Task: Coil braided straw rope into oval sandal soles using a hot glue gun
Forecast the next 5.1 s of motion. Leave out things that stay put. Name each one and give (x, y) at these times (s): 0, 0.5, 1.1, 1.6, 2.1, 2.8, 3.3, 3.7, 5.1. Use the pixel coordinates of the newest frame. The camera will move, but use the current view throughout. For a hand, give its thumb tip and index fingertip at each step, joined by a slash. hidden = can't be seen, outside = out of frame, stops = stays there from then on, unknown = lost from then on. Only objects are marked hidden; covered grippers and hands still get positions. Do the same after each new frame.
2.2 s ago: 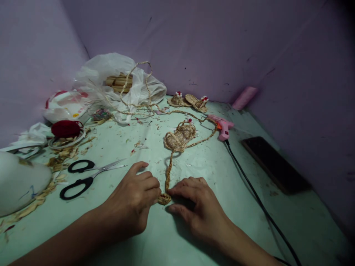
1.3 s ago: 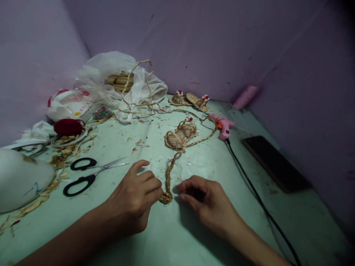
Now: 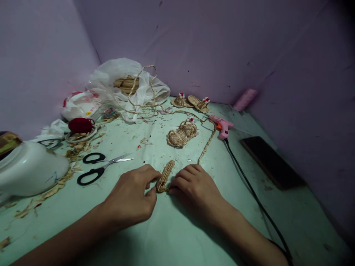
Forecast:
pink hot glue gun: (223, 125) (223, 125) (223, 125) (223, 125) (223, 125) (223, 125) (219, 147) (213, 176) (202, 183)
left hand: (155, 187)/(163, 182) (159, 189)/(159, 182) (156, 191)/(161, 189) (156, 190)/(161, 190) (155, 187)/(159, 183) (154, 187)/(158, 181) (152, 188)/(156, 183) (152, 188)/(157, 182) (152, 189)/(157, 186)
right hand: (168, 190)/(172, 188) (179, 187)/(175, 180) (175, 184)/(176, 191) (177, 183)/(177, 191) (232, 147)/(234, 145) (223, 132)/(227, 139) unknown

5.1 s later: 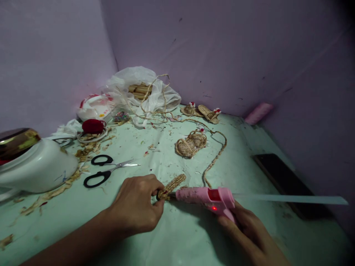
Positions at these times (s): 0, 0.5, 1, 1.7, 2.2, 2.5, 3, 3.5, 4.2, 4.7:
pink hot glue gun: (211, 199) (214, 197) (217, 195) (220, 193) (214, 198) (210, 201) (219, 193) (225, 189) (244, 141) (230, 139)

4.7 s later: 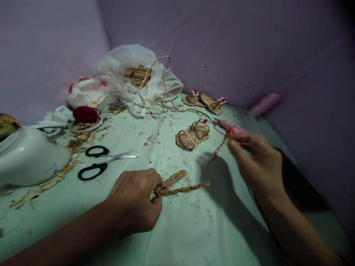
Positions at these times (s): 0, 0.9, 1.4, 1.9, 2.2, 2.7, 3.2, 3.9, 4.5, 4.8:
braided straw rope coiled into an oval sole: (172, 181) (173, 182) (172, 184) (175, 185) (178, 185) (178, 187) (175, 188) (176, 189) (172, 188) (172, 189)
left hand: (156, 196)/(159, 192) (157, 197)/(161, 195) (159, 197)/(163, 189) (162, 194)/(164, 192) (168, 193)/(169, 190) (168, 192)/(173, 194) (168, 190)/(172, 192) (170, 191)/(173, 193) (169, 194)/(173, 191) (169, 194)/(171, 193)
right hand: (225, 146)/(224, 144) (187, 178)/(187, 174) (190, 182)/(186, 163) (190, 186)/(187, 164) (190, 187)/(187, 166) (192, 187)/(186, 172) (183, 195)/(176, 186) (186, 190)/(181, 192) (185, 192)/(179, 187) (180, 194)/(176, 188)

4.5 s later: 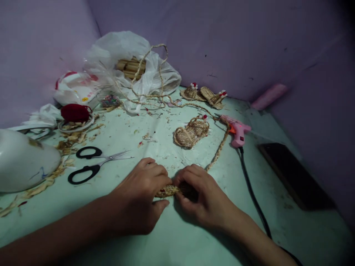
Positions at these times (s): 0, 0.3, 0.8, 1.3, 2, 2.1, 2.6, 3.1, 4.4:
braided straw rope coiled into an oval sole: (169, 191) (168, 192) (165, 191) (167, 192) (178, 193) stops
left hand: (165, 197)/(169, 194) (165, 197)/(167, 196) (158, 195)/(162, 193) (162, 199)/(166, 193) (168, 197)/(170, 199) stops
right hand: (182, 194)/(175, 189) (177, 197)/(172, 190) (176, 198)/(172, 195) (180, 200)/(172, 194) (189, 201)/(182, 193) (191, 202)/(183, 192) (197, 203)/(192, 195) (194, 201)/(196, 202) (197, 196)/(198, 205)

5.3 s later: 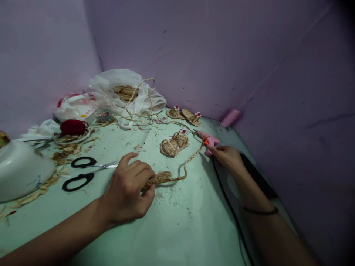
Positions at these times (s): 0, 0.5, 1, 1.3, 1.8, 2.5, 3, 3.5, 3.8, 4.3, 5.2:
braided straw rope coiled into an oval sole: (158, 179) (155, 175) (155, 176) (156, 175) (155, 175) (157, 175) (159, 176) (161, 178) (162, 179) (155, 185) (155, 190)
pink hot glue gun: (210, 141) (224, 142) (212, 176) (210, 176) (206, 177) (209, 176) (208, 176) (206, 178) (206, 178) (228, 153) (213, 141)
left hand: (151, 183)/(155, 181) (149, 178)/(152, 176) (149, 180)/(153, 177) (150, 179)/(153, 176) (149, 179)/(154, 176) (150, 179)/(155, 176) (153, 178)/(157, 176) (153, 181)/(159, 180) (153, 181)/(159, 180) (148, 187)/(152, 186) (147, 192)/(150, 193)
right hand: (210, 146)/(213, 151) (215, 159)/(212, 150) (211, 191)/(205, 191) (211, 191)/(204, 189) (209, 195)/(203, 190) (210, 190)/(207, 190) (210, 191)/(203, 184) (210, 194)/(204, 187) (211, 195)/(204, 187) (225, 158)/(224, 162) (170, 195)/(171, 191)

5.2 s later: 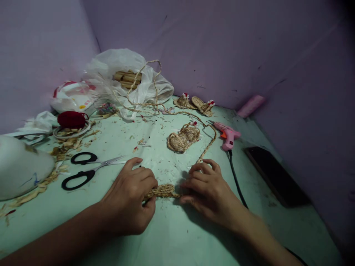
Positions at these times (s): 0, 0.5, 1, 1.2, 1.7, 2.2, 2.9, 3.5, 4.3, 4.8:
braided straw rope coiled into an oval sole: (160, 191) (162, 192) (163, 192) (164, 192) (164, 192) (170, 196) (171, 197) (168, 189) (163, 187) (161, 183)
left hand: (151, 194)/(155, 195) (152, 195)/(158, 195) (152, 194)/(159, 196) (152, 194)/(160, 196) (152, 194)/(161, 196) (157, 193)/(165, 197) (154, 190)/(166, 196) (158, 184)/(156, 188) (157, 195)/(154, 194) (158, 187)/(157, 186)
right hand: (179, 199)/(180, 194) (183, 198)/(181, 205) (183, 186)/(183, 190) (184, 183)/(179, 187) (177, 181)/(182, 183) (185, 192)/(176, 196) (183, 196)/(178, 201) (183, 208)/(175, 214) (180, 177)/(163, 174) (172, 178)/(162, 173)

